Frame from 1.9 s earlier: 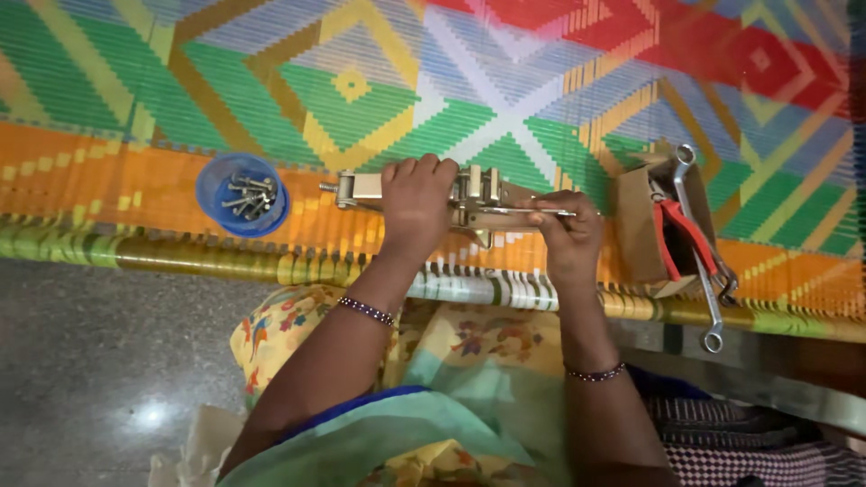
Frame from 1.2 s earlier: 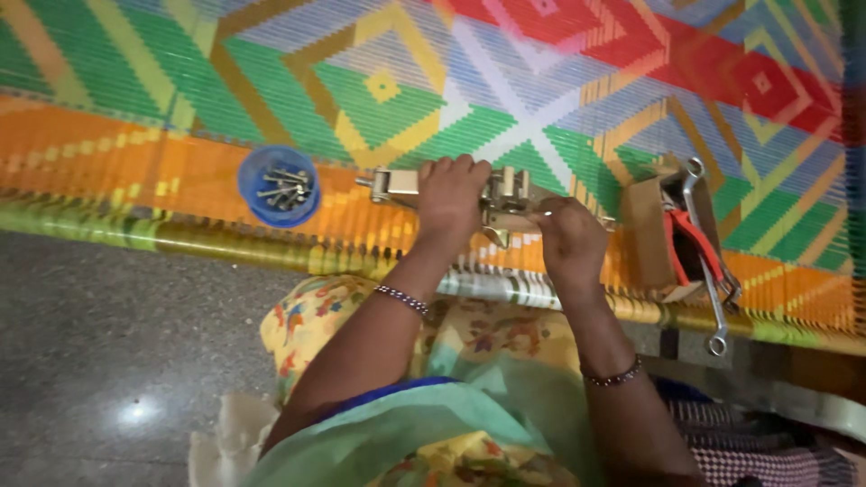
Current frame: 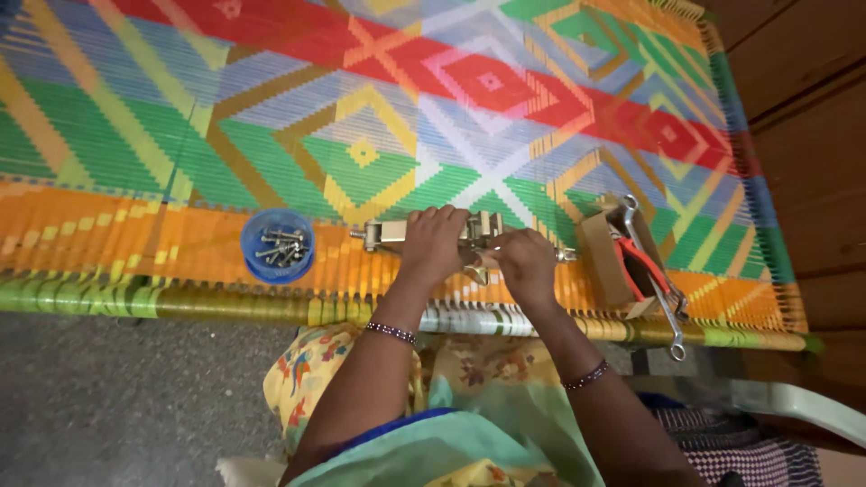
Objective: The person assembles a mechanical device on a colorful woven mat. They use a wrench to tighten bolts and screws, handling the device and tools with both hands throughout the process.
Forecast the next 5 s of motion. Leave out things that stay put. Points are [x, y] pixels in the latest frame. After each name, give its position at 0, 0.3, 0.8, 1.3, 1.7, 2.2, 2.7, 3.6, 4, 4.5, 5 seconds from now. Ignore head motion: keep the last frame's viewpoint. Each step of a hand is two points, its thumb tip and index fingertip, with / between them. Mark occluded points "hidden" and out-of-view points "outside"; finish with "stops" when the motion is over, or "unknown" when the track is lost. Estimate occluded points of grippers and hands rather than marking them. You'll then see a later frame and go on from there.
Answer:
flat silver wrench: [492, 250] [485, 249] [516, 261] [482, 265] [457, 279] [420, 234] [385, 225] [381, 224] [388, 224] [401, 235] [401, 225]
metal scissor jack: [467, 238] [468, 236] [465, 235] [455, 224] [455, 224] [455, 224] [466, 225] [470, 225] [476, 224] [481, 225] [489, 227]
left hand: [477, 260]/[467, 220] [481, 251]/[468, 219] [464, 251]/[465, 208] [486, 276]/[489, 275] [450, 264]/[460, 263] [367, 245]/[371, 242] [334, 217]/[354, 215] [346, 208]/[360, 205] [352, 207]/[363, 205] [364, 213]/[372, 218] [376, 212]/[382, 215]
right hand: [493, 249]/[493, 249] [483, 255]/[483, 249] [533, 263]/[535, 254] [502, 274]/[502, 266] [465, 306]/[474, 278] [433, 227]/[442, 226] [396, 221]/[398, 212] [392, 221]/[388, 217] [396, 228]/[396, 223] [417, 232]/[413, 227] [414, 221]/[414, 214]

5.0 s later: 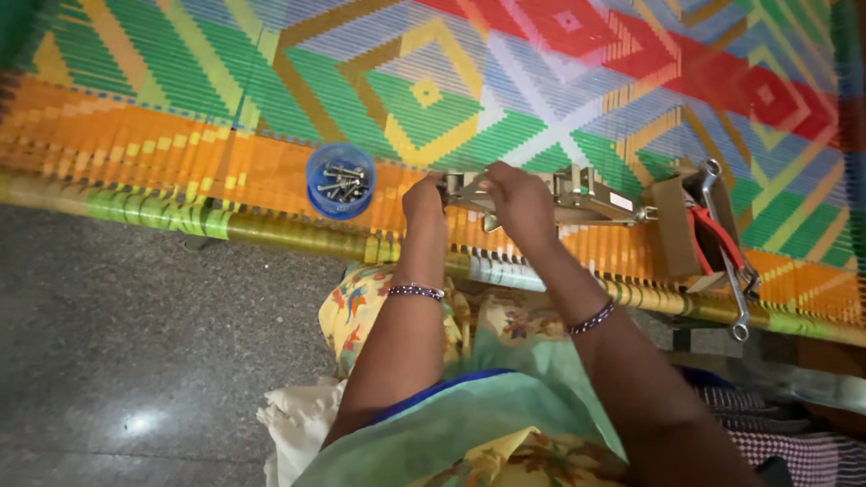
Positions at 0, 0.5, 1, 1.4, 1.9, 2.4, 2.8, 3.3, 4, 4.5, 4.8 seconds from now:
flat silver wrench: [472, 187] [477, 212] [498, 156] [470, 146] [463, 155] [464, 159] [464, 164] [482, 151] [468, 154] [460, 155] [454, 160]
right hand: [487, 184]/[487, 177] [493, 220]/[492, 216] [515, 152]/[520, 154] [480, 138]/[483, 126] [468, 145]/[464, 134] [467, 154]/[455, 142] [480, 164]/[477, 154] [493, 138]/[492, 125] [473, 139]/[462, 126] [461, 145]/[445, 130] [457, 155]/[449, 141]

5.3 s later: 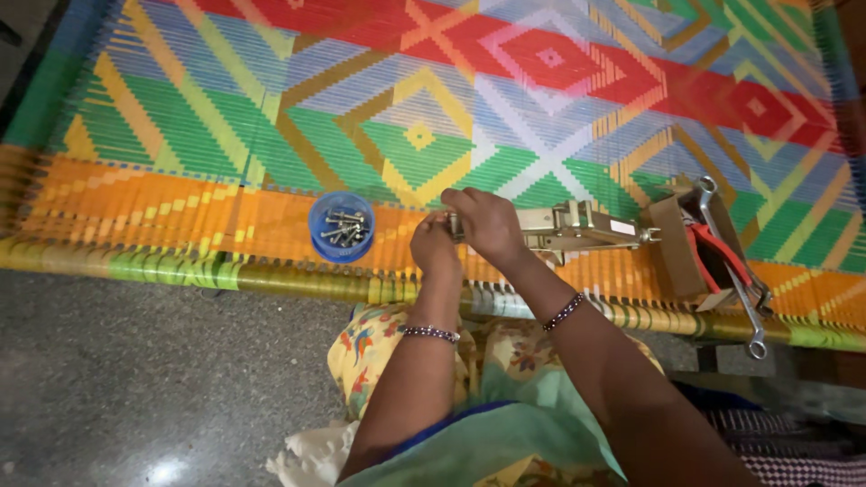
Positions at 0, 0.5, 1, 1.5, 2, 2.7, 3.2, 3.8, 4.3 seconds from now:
flat silver wrench: [453, 221] [462, 201] [496, 132] [484, 200] [457, 200] [481, 226] [478, 240] [475, 244] [482, 245]
left hand: [439, 216]/[446, 211] [446, 218]/[450, 212] [444, 217]/[447, 219] [396, 220]/[423, 212] [407, 218]/[419, 213] [417, 217]/[423, 213] [433, 218]/[446, 216] stops
right hand: [457, 210]/[445, 196] [458, 182]/[457, 172] [527, 134]/[522, 133] [490, 188]/[497, 169] [455, 179]/[462, 160] [483, 228]/[493, 216] [497, 237]/[490, 230] [500, 253]/[486, 238] [498, 247]/[498, 243]

